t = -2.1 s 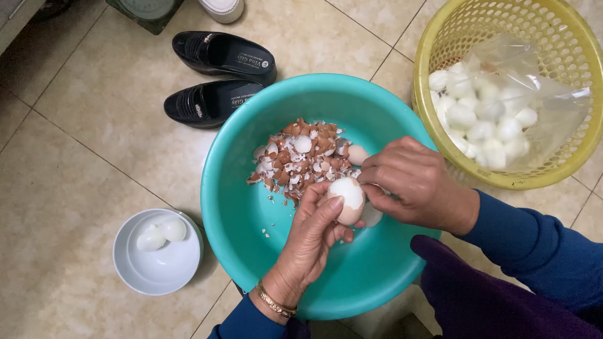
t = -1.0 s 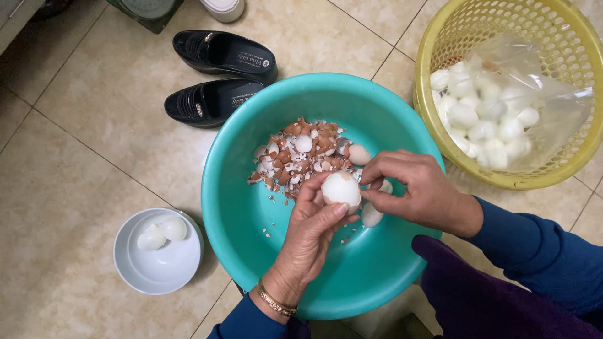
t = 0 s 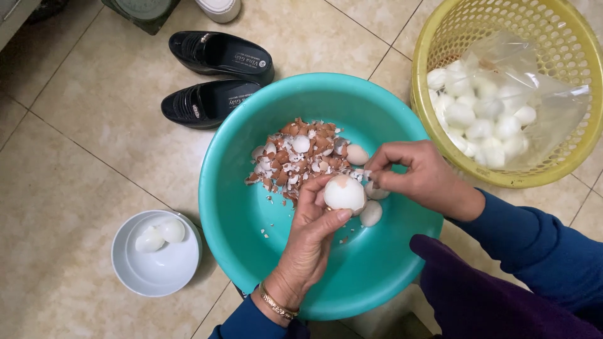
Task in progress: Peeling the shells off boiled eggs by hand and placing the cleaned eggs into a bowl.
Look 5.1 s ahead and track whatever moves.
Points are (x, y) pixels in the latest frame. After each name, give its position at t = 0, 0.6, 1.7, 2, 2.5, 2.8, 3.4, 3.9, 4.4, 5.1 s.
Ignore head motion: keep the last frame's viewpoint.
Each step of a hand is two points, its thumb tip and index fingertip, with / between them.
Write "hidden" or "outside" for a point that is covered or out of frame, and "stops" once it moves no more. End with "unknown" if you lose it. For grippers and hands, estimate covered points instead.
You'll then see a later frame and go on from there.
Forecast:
boiled egg: (345, 195) (342, 192) (347, 193) (348, 193) (349, 200) (354, 205) (352, 204) (343, 194) stops
left hand: (345, 217)/(333, 177) (353, 219)/(327, 179) (353, 217)/(334, 176) (353, 219)/(339, 172) (354, 223)/(346, 175) (356, 228)/(344, 172) (342, 221)/(340, 169) (347, 218)/(332, 178) stops
right hand: (378, 179)/(373, 180) (371, 196)/(369, 184) (375, 177)/(380, 175) (364, 194)/(360, 177) (374, 193)/(367, 185) (375, 191)/(373, 183) (372, 187)/(373, 178) (371, 198)/(372, 189) (381, 187)/(381, 183) (373, 192)/(375, 187)

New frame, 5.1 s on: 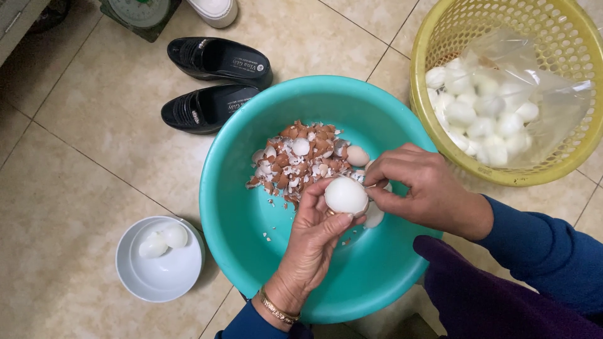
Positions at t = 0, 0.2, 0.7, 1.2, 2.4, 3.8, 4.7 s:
boiled egg: (346, 197) (347, 198) (350, 199) (350, 200) (333, 197) (338, 199) (340, 199)
right hand: (372, 192)/(374, 187) (375, 192)/(374, 187) (377, 192)/(377, 189) (378, 189)/(380, 189) (393, 183)/(394, 181) (372, 197)/(371, 193) (367, 198)/(363, 186)

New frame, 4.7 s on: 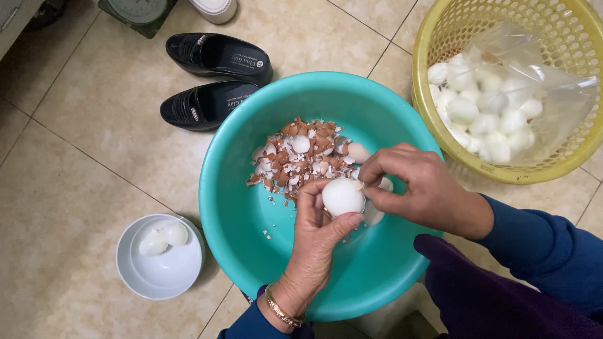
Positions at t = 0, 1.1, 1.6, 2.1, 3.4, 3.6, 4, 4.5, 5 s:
left hand: (357, 221)/(331, 183) (358, 220)/(333, 180) (344, 211)/(325, 168) (349, 216)/(333, 183) (353, 219)/(336, 184) (355, 220)/(337, 184) (350, 218)/(341, 184) (333, 215)/(352, 185) (343, 212)/(336, 179)
right hand: (370, 196)/(367, 184) (375, 192)/(374, 189) (377, 179)/(391, 175) (372, 192)/(367, 180) (375, 189)/(372, 183) (377, 190)/(374, 184) (386, 187)/(386, 187) (398, 174)/(394, 177) (375, 195)/(369, 182)

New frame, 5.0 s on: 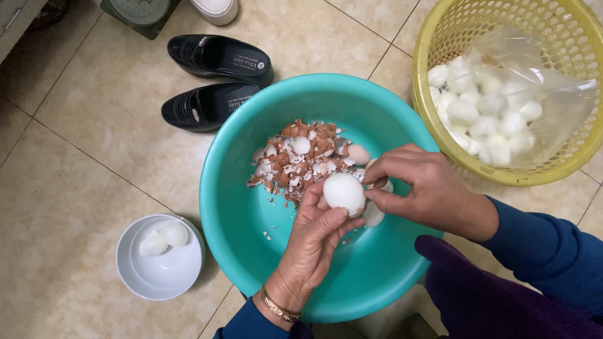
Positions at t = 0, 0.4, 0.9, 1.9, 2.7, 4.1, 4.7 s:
left hand: (342, 212)/(335, 180) (350, 215)/(331, 180) (343, 209)/(335, 178) (346, 212)/(333, 181) (350, 214)/(338, 176) (355, 221)/(339, 177) (350, 217)/(330, 180)
right hand: (374, 196)/(368, 183) (373, 190)/(370, 182) (373, 187)/(371, 182) (373, 191)/(371, 177) (380, 193)/(380, 189) (380, 189)/(379, 186) (362, 204)/(370, 194)

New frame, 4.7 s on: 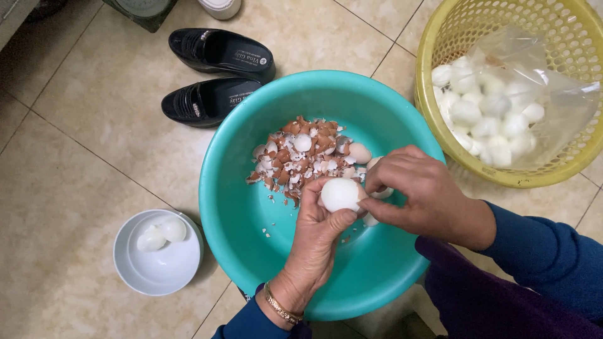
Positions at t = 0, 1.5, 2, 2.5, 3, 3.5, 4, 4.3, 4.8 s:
left hand: (354, 217)/(334, 179) (349, 207)/(332, 182) (335, 196)/(335, 177) (357, 207)/(335, 177) (359, 209)/(335, 175) (357, 207)/(335, 177) (336, 197)/(335, 182) stops
right hand: (366, 204)/(375, 194) (381, 177)/(398, 180) (366, 202)/(365, 184) (376, 194)/(372, 181) (379, 193)/(371, 182) (382, 189)/(382, 188) (378, 191)/(382, 184) (372, 198)/(376, 191) (383, 194)/(381, 193)

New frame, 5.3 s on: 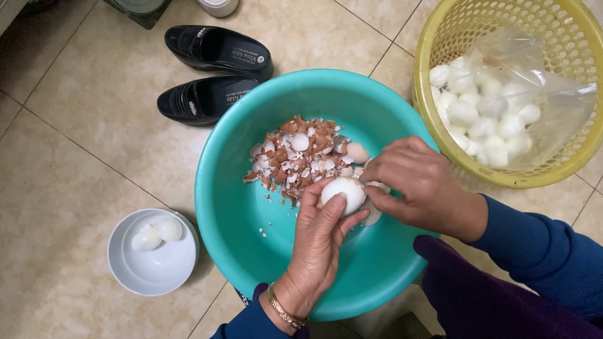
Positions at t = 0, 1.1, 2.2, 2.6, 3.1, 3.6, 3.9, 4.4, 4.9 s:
left hand: (338, 199)/(334, 179) (347, 209)/(346, 178) (349, 209)/(337, 179) (350, 211)/(338, 181) (343, 206)/(335, 178) (351, 211)/(339, 179) (355, 213)/(342, 180) (347, 213)/(343, 177) (350, 214)/(347, 178)
right hand: (368, 190)/(367, 180) (387, 174)/(387, 172) (382, 192)/(378, 185) (379, 194)/(375, 182) (383, 183)/(393, 183) (380, 189)/(378, 183) (379, 189)/(379, 184) (385, 182)/(382, 178) (379, 187)/(380, 185)

